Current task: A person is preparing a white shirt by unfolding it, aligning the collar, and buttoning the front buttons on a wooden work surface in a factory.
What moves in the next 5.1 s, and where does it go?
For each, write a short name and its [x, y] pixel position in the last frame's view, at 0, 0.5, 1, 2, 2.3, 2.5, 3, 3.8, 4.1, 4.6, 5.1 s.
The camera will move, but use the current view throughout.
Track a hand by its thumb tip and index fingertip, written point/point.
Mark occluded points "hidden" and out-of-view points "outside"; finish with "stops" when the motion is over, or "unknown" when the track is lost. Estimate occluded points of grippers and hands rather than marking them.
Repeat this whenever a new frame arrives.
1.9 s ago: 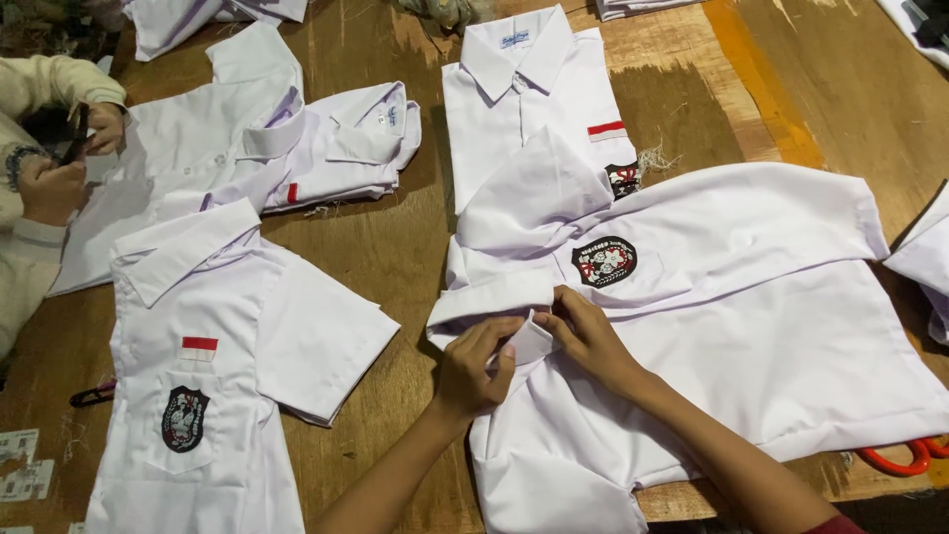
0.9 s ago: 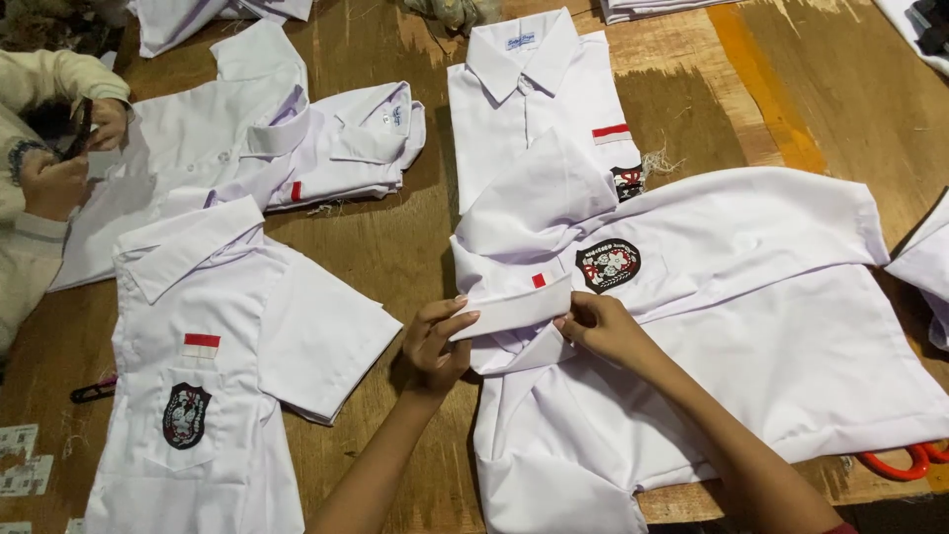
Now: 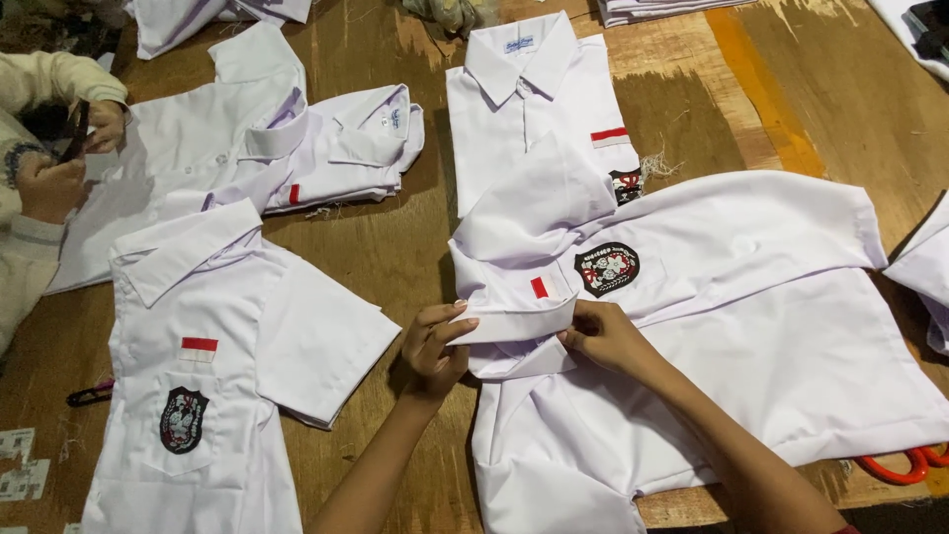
left hand: [461, 317]/[478, 322] [449, 313]/[473, 314] [446, 318]/[469, 313] [452, 318]/[469, 325] [453, 316]/[469, 322] [454, 312]/[468, 317] [448, 312]/[465, 317] [428, 296]/[440, 284] [432, 328]/[440, 301] [514, 353]/[513, 350] [497, 347]/[470, 359]
right hand: [560, 338]/[558, 331] [557, 339]/[556, 339] [559, 333]/[561, 337] [565, 310]/[560, 300] [563, 308]/[562, 305] [564, 306]/[566, 303] [568, 306]/[572, 309] [552, 319]/[545, 304] [545, 329]/[534, 315] [534, 343]/[530, 335] [534, 341]/[526, 325]

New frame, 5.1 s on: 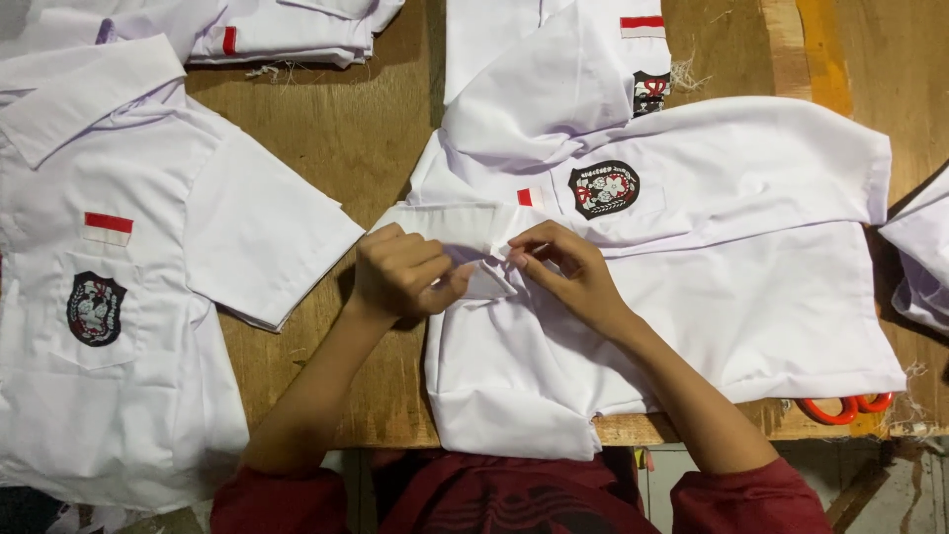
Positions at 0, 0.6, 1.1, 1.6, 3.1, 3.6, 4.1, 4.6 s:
white short-sleeved shirt with badge: [652, 252] [658, 252] [656, 252] [655, 254] [586, 322] [564, 333] [574, 317] [546, 328]
left hand: [476, 264]/[444, 273] [487, 262]/[458, 273] [487, 284]/[453, 290] [486, 267]/[450, 279] [309, 362]/[308, 340] [304, 175]/[311, 151] [448, 376]/[427, 391] [365, 316]/[362, 303]
right hand: [517, 261]/[511, 242] [510, 270]/[496, 253] [512, 271]/[507, 255] [541, 249]/[536, 260] [635, 185]/[634, 161] [860, 288]/[935, 268] [765, 345]/[781, 327] [722, 378]/[736, 352]

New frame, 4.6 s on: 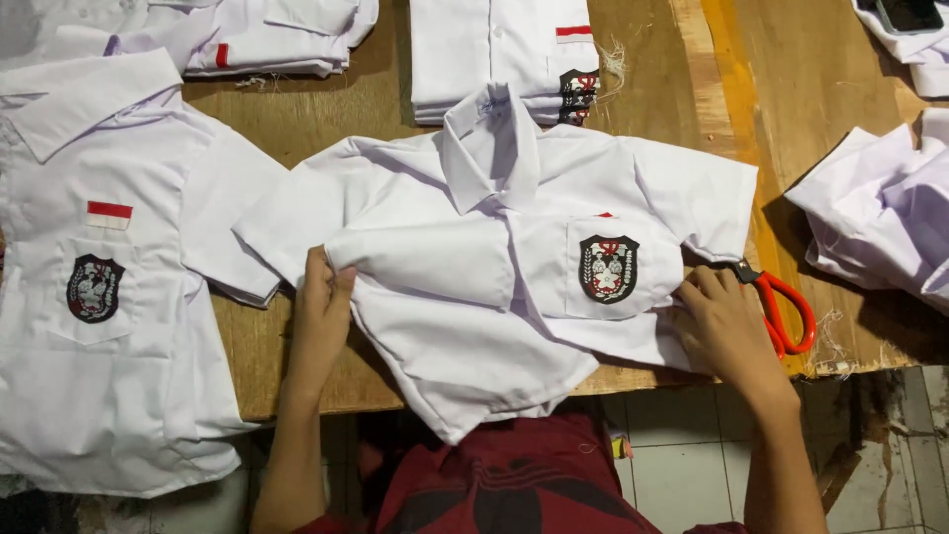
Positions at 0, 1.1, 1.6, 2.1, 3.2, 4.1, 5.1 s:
white short-sleeved shirt with badge: [512, 282] [505, 317] [513, 309] [514, 312] [510, 287] [512, 278] [509, 276]
left hand: [351, 268]/[348, 261] [434, 157]/[426, 151] [452, 141]/[442, 155] [487, 129]/[469, 123] [464, 109]/[457, 145] [473, 116]/[460, 148] [483, 120]/[466, 128]
right hand: [670, 325]/[680, 302] [536, 153]/[537, 146] [587, 149]/[591, 146] [541, 107]/[542, 131] [544, 114]/[558, 138] [557, 102]/[560, 139] [517, 185]/[519, 171]

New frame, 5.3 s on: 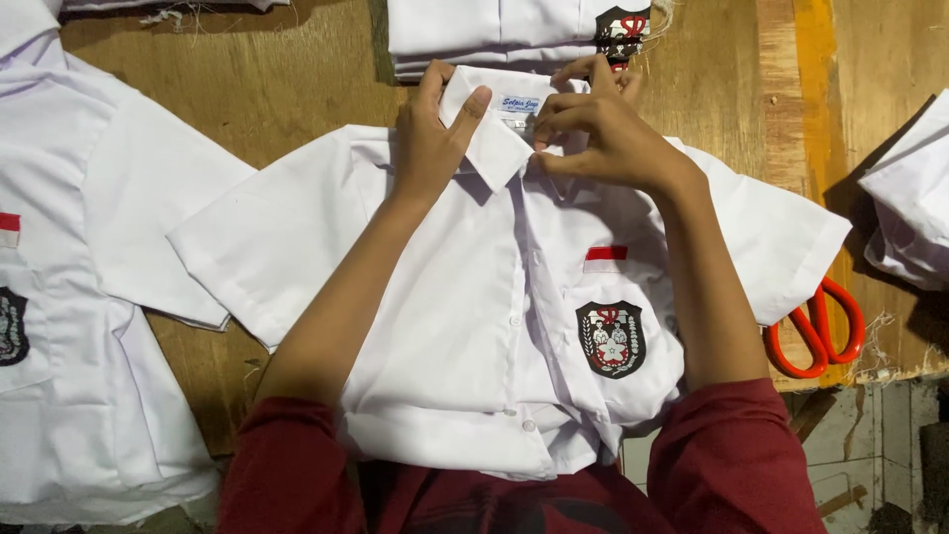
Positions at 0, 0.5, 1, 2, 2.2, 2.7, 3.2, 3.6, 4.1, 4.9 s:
white short-sleeved shirt with badge: [522, 297] [525, 292] [524, 292] [524, 298] [523, 298] [522, 297] [522, 297] [521, 298] [530, 254] [527, 256]
left hand: [486, 89]/[461, 99] [482, 85]/[459, 94] [471, 78]/[437, 116] [478, 84]/[434, 124] [476, 83]/[435, 123] [505, 108]/[494, 101] [505, 101]/[487, 119] [496, 129]/[454, 111] [484, 21]/outside [489, 204]/[501, 160]
right hand: [532, 164]/[544, 159] [536, 158]/[539, 160] [541, 150]/[545, 125] [565, 57]/[578, 110] [561, 62]/[570, 102] [537, 99]/[543, 80] [534, 96]/[544, 92] [575, 87]/[580, 87] [640, 42]/[729, 31] [567, 274]/[557, 226]

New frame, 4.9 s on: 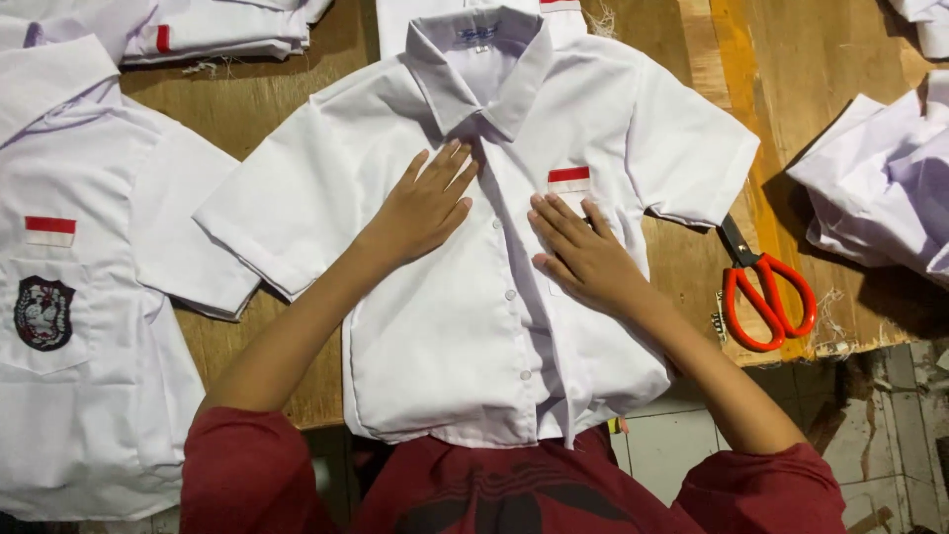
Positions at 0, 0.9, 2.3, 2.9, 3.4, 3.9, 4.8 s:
white short-sleeved shirt with badge: [504, 245] [503, 256] [505, 252] [507, 253] [510, 252] [508, 254] [487, 259]
left hand: [469, 201]/[479, 166] [543, 180]/[575, 147] [555, 209]/[572, 189] [554, 206]/[572, 191] [554, 206]/[570, 191] [553, 199]/[569, 193] [508, 122]/[531, 123]
right hand: [538, 256]/[528, 217] [630, 377]/[653, 363] [660, 233]/[662, 232] [572, 309]/[566, 307] [618, 221]/[647, 186] [581, 314]/[596, 298] [522, 359]/[533, 346]

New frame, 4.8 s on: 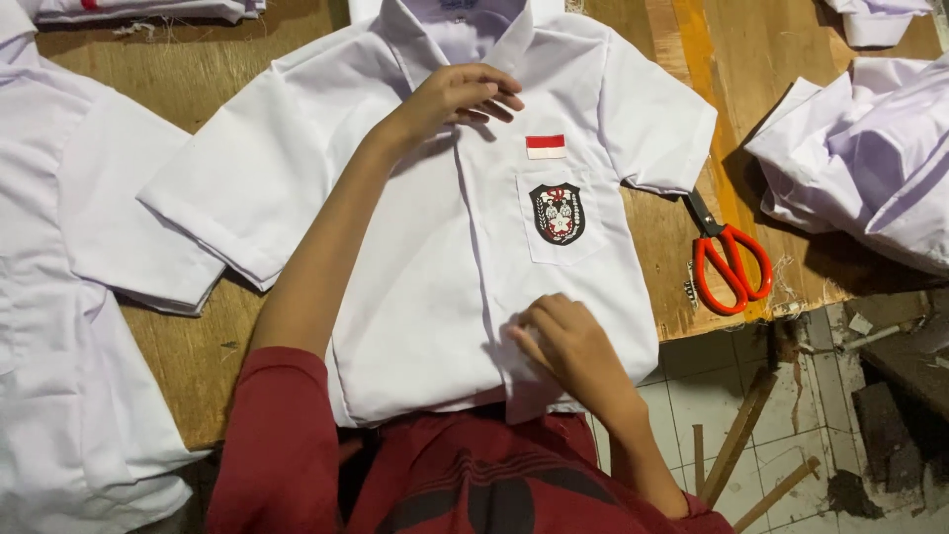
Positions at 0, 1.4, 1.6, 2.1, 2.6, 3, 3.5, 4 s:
left hand: [497, 89]/[518, 91] [500, 141]/[515, 112] [493, 140]/[513, 101] [499, 132]/[512, 100] [503, 137]/[520, 96] [503, 136]/[520, 96] [484, 94]/[493, 117] [452, 165]/[460, 152]
right hand: [516, 334]/[526, 320] [620, 169]/[616, 183] [626, 160]/[630, 185] [596, 186]/[607, 166] [590, 251]/[614, 201] [595, 324]/[616, 272] [574, 295]/[582, 279] [477, 173]/[486, 164]

